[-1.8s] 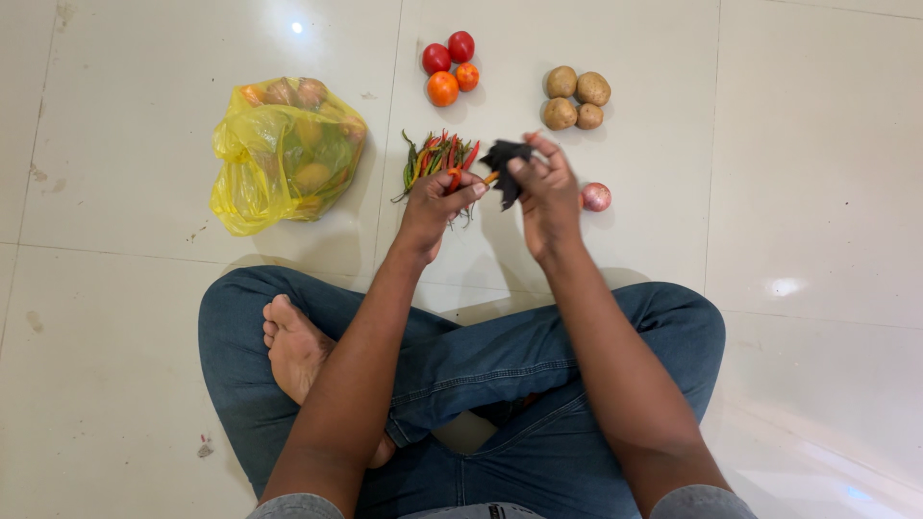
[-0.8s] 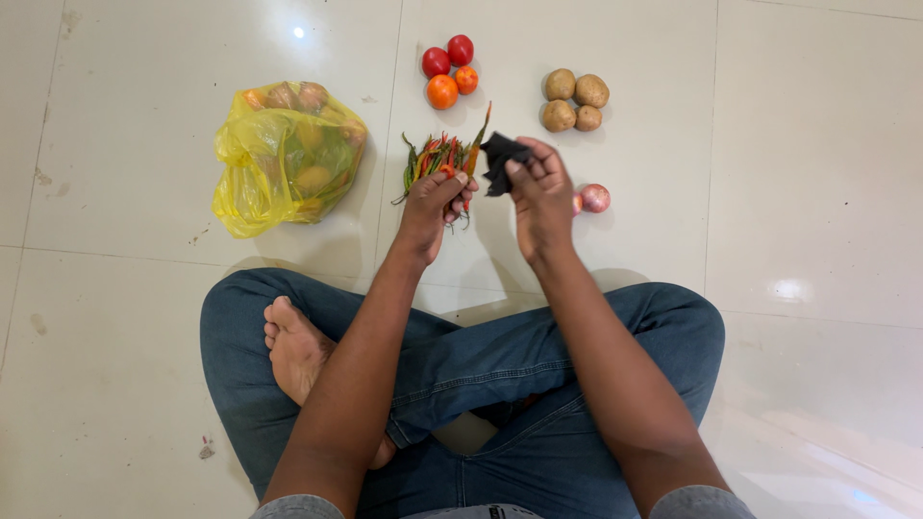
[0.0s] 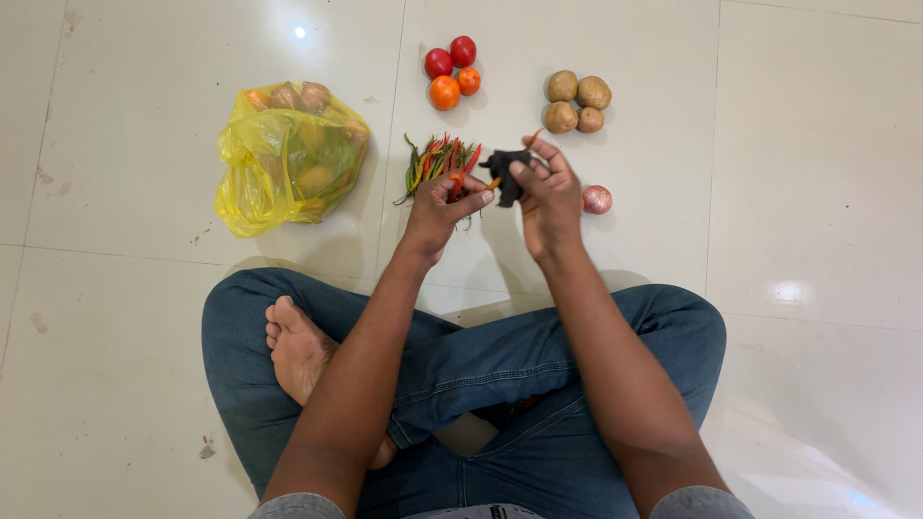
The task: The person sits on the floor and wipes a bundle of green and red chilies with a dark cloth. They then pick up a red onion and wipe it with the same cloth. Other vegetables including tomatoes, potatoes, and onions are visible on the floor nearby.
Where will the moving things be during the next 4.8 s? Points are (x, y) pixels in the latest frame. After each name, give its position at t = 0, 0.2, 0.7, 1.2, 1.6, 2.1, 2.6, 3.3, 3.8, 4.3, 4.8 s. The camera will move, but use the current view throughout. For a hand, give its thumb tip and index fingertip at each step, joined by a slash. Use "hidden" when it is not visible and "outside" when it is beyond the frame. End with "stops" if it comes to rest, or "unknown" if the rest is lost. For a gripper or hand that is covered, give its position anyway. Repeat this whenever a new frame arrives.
dark cloth: (506, 172) (499, 177) (509, 171) (507, 177) (534, 163) (509, 176) (503, 170) (492, 173) (504, 173) stops
orange-green chili: (505, 173) (505, 163) (500, 187) (494, 185) (414, 153) (421, 159) hidden hidden hidden hidden hidden
short red chili: (457, 180) (459, 182) (475, 189) (458, 187) (391, 166) (412, 184) (414, 154) (468, 161) (509, 162) (506, 172) (502, 173)
left hand: (488, 198)/(482, 194) (491, 199)/(481, 193) (493, 196)/(496, 196) (485, 201)/(478, 196) (414, 170)/(404, 170) (426, 184)/(418, 185) (417, 162)/(430, 157) (471, 188)/(467, 152) (483, 194)/(477, 159) (483, 198)/(469, 162) (485, 203)/(466, 162)
right hand: (516, 167)/(527, 140) (504, 177)/(514, 148) (514, 172)/(520, 153) (514, 171)/(522, 154) (545, 157)/(558, 139) (518, 167)/(524, 150) (521, 162)/(523, 144) (510, 174)/(507, 155) (508, 170)/(526, 143) (517, 163)/(532, 136) (516, 163)/(532, 138)

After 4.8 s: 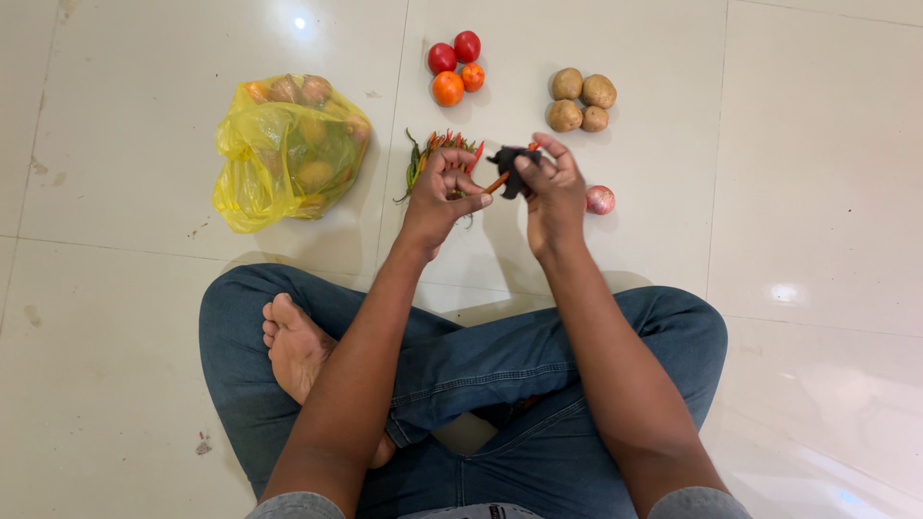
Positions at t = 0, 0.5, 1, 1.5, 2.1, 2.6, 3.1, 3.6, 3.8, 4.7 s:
short red chili: (508, 173) (503, 176) (503, 170) (461, 149) (434, 165) hidden hidden hidden hidden hidden
left hand: (490, 202)/(471, 160) (489, 202)/(470, 160) (486, 195)/(484, 186) (453, 176)/(447, 169) (433, 183)/(419, 183) (273, 150)/(265, 141) (353, 181)/(366, 153) (329, 186)/(316, 162) (304, 163)/(304, 150) (292, 174)/(275, 143)
right hand: (522, 163)/(538, 138) (516, 166)/(532, 143) (518, 166)/(531, 142) (524, 166)/(534, 144) (528, 164)/(533, 144) (540, 160)/(544, 141) (536, 164)/(538, 149) (544, 155)/(534, 144) (541, 156)/(530, 148) (527, 159)/(517, 151)

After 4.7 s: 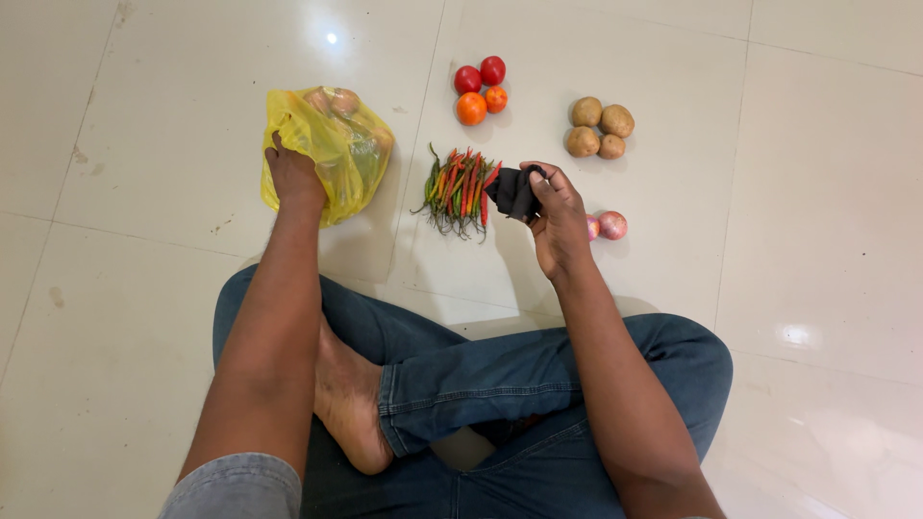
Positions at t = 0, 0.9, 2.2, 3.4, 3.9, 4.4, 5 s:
dark cloth: (513, 192) (513, 194) (519, 195) (506, 211) (498, 227) (491, 241) (499, 237)
yellow plastic bag of vegetables: (330, 151) (328, 152) (306, 159) stops
bunch of green chilies: hidden hidden (254, 160) (436, 180) (425, 178) (464, 197) (462, 195)
long red chili: hidden hidden (262, 178) (461, 197) (463, 195) (486, 162) (489, 160)
left hand: (313, 180)/(300, 150) (313, 137)/(310, 131) (235, 176)/(253, 154) (434, 199)/(443, 177) (428, 185)/(439, 171) (455, 202)/(461, 180) (448, 200)/(459, 180)
right hand: (535, 176)/(526, 168) (536, 178)/(524, 170) (540, 178)/(528, 170) (478, 220)/(487, 187) (483, 211)/(488, 202) (470, 208)/(469, 210) (488, 205)/(484, 208)

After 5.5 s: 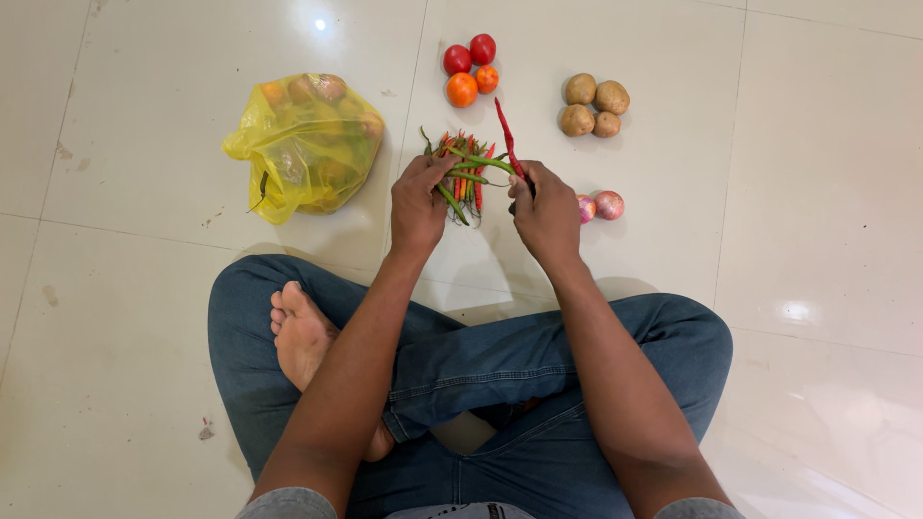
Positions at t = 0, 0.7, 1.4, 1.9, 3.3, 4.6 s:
dark cloth: (516, 202) (505, 210) (494, 219) (491, 217) (494, 228) (515, 212)
long red chili: (508, 138) (466, 168) (480, 183) (506, 187) (496, 166) (521, 144)
left hand: (436, 191)/(458, 156) (455, 197)/(470, 174) (475, 185)/(480, 197) (479, 201)/(486, 195) (472, 179)/(488, 171) (487, 186)/(488, 180)
right hand: (515, 175)/(513, 170) (478, 202)/(484, 182) (484, 198)/(471, 171) (483, 189)/(482, 176) (482, 196)/(498, 187) (501, 179)/(496, 175)

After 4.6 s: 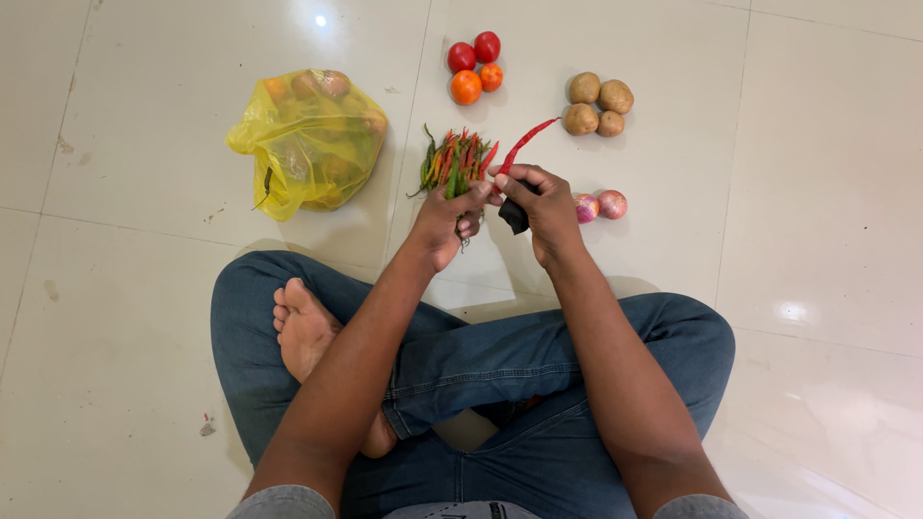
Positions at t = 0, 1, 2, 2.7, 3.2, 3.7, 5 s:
dark cloth: (515, 211) (494, 171) (509, 165) (523, 160) (539, 156) (515, 167) (545, 153)
bunch of green chilies: (456, 179) (433, 166) (455, 178) (456, 182) (462, 181) (452, 180) (399, 170)
long red chili: (521, 143) (503, 137) (531, 143) (525, 159) (523, 166) (528, 159) (432, 147)
left hand: (487, 185)/(487, 179) (476, 184)/(468, 169) (488, 189)/(485, 183) (488, 188)/(486, 186) (487, 183)/(492, 192) (491, 194)/(480, 188) (423, 172)/(416, 174)
right hand: (501, 178)/(495, 174) (532, 168)/(496, 162) (517, 169)/(525, 143) (531, 158)/(537, 139) (552, 150)/(555, 134) (520, 160)/(523, 143) (557, 143)/(557, 132)

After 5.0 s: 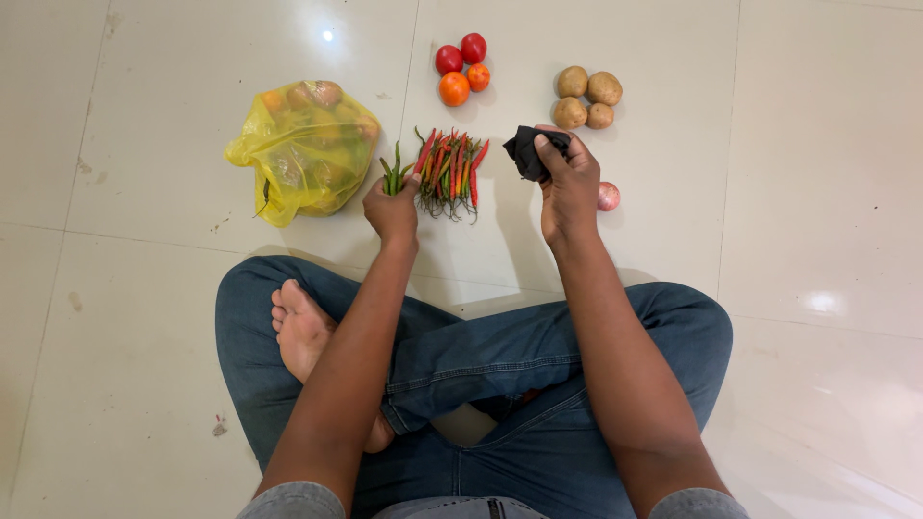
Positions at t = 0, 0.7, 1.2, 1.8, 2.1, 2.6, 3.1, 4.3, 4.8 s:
dark cloth: (531, 151) (515, 159) (512, 165) (488, 183) (501, 173) (502, 180) (513, 167) (513, 166) (505, 171)
bunch of green chilies: (394, 174) (415, 167) (438, 165) (440, 172) (432, 171) (431, 176) (443, 181) stops
left hand: (417, 176)/(411, 178) (439, 177)/(427, 175) (459, 173)/(456, 160) (468, 176)/(461, 168) (450, 163)/(462, 171) (432, 159)/(442, 170) (465, 182)/(463, 185) (480, 193)/(473, 194) (484, 195)/(469, 191)
right hand: (542, 141)/(541, 130) (525, 149)/(521, 139) (520, 157)/(517, 145) (476, 180)/(475, 163) (499, 165)/(501, 153) (489, 177)/(491, 166) (513, 160)/(517, 148) (516, 155)/(519, 140) (502, 160)/(503, 147)

